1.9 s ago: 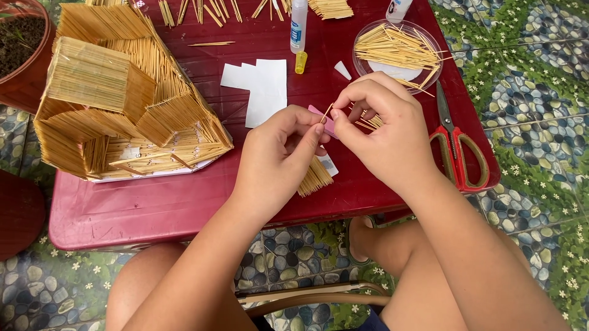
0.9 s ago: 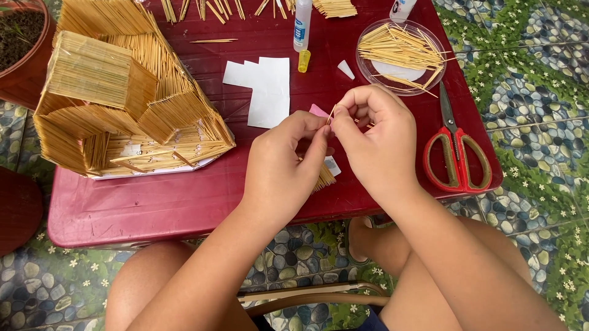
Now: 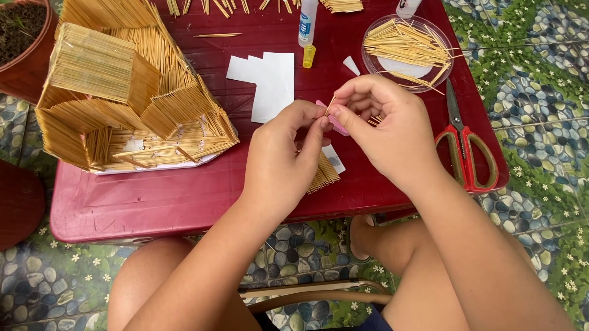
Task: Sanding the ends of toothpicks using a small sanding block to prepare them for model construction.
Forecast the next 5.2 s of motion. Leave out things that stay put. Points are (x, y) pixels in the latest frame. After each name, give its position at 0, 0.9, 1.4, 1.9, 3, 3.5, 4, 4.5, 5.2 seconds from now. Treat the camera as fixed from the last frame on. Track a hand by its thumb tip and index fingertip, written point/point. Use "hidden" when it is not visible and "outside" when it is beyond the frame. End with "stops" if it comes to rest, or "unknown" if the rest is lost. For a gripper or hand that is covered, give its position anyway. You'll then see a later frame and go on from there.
single wooden toothpick: (328, 109) (329, 111) (334, 113) (333, 115) (336, 115) (318, 105) (308, 100) (312, 102) (315, 108)
pink sanding block: (334, 119) (334, 119) (334, 119) (334, 119) (334, 119) (334, 119) (334, 111) (353, 65) (334, 79)
left hand: (325, 122)/(329, 123) (324, 122)/(334, 126) (328, 122)/(340, 130) (328, 126)/(337, 125) (333, 120)/(342, 122) (316, 109)/(328, 106) (304, 106)/(314, 100) (308, 112)/(314, 108) (307, 113)/(324, 111)
right hand: (333, 110)/(334, 99) (366, 89)/(358, 90) (368, 82)/(360, 83) (348, 105)/(345, 104) (349, 113)/(348, 119) (357, 91)/(355, 101) (335, 121)/(335, 108) (347, 94)/(350, 71) (341, 97)/(335, 77)

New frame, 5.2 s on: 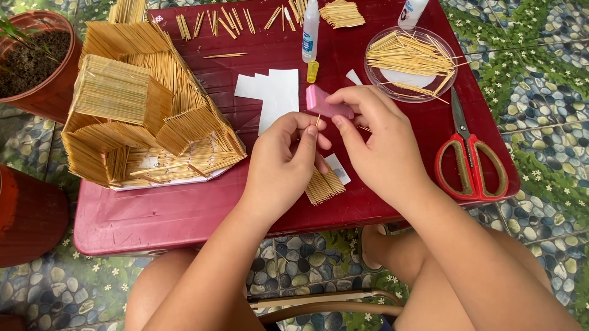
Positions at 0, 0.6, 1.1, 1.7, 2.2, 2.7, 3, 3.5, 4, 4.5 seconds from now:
single wooden toothpick: (317, 125) (322, 126) (316, 126) (298, 120) (312, 144) (323, 134) (320, 138) (330, 159) (331, 169) (331, 172)
pink sanding block: (329, 103) (334, 104) (322, 107) (332, 119) (327, 129) stops
left hand: (308, 130)/(326, 127) (320, 132)/(327, 133) (318, 129)/(320, 130) (301, 122)/(303, 125) (304, 127)/(301, 130) (314, 126)/(309, 128) (300, 121)/(304, 123) (314, 151)/(317, 147) (317, 170)/(330, 167) (315, 173)/(331, 171)
right hand: (341, 113)/(334, 95) (344, 117)/(334, 104) (343, 117)/(329, 105) (343, 132)/(344, 131) (330, 132)/(320, 126) (336, 144)/(328, 141) (340, 155)/(334, 153) (349, 168)/(343, 172) (346, 175)/(340, 176) (345, 179)/(338, 179)

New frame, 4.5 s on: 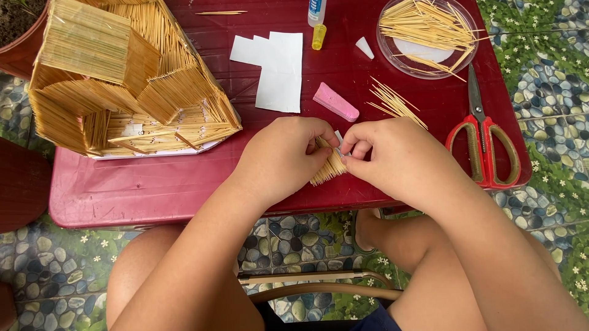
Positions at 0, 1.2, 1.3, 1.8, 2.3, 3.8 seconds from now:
left hand: (319, 150)/(336, 149) (321, 150)/(334, 149) (321, 150)/(334, 149) (320, 149)/(334, 151) (319, 151)/(331, 154) (309, 103)/(308, 116)
right hand: (351, 159)/(343, 159) (356, 158)/(341, 162) (356, 157)/(341, 162) (360, 169)/(346, 169) (355, 172)/(345, 176) (359, 144)/(366, 151)

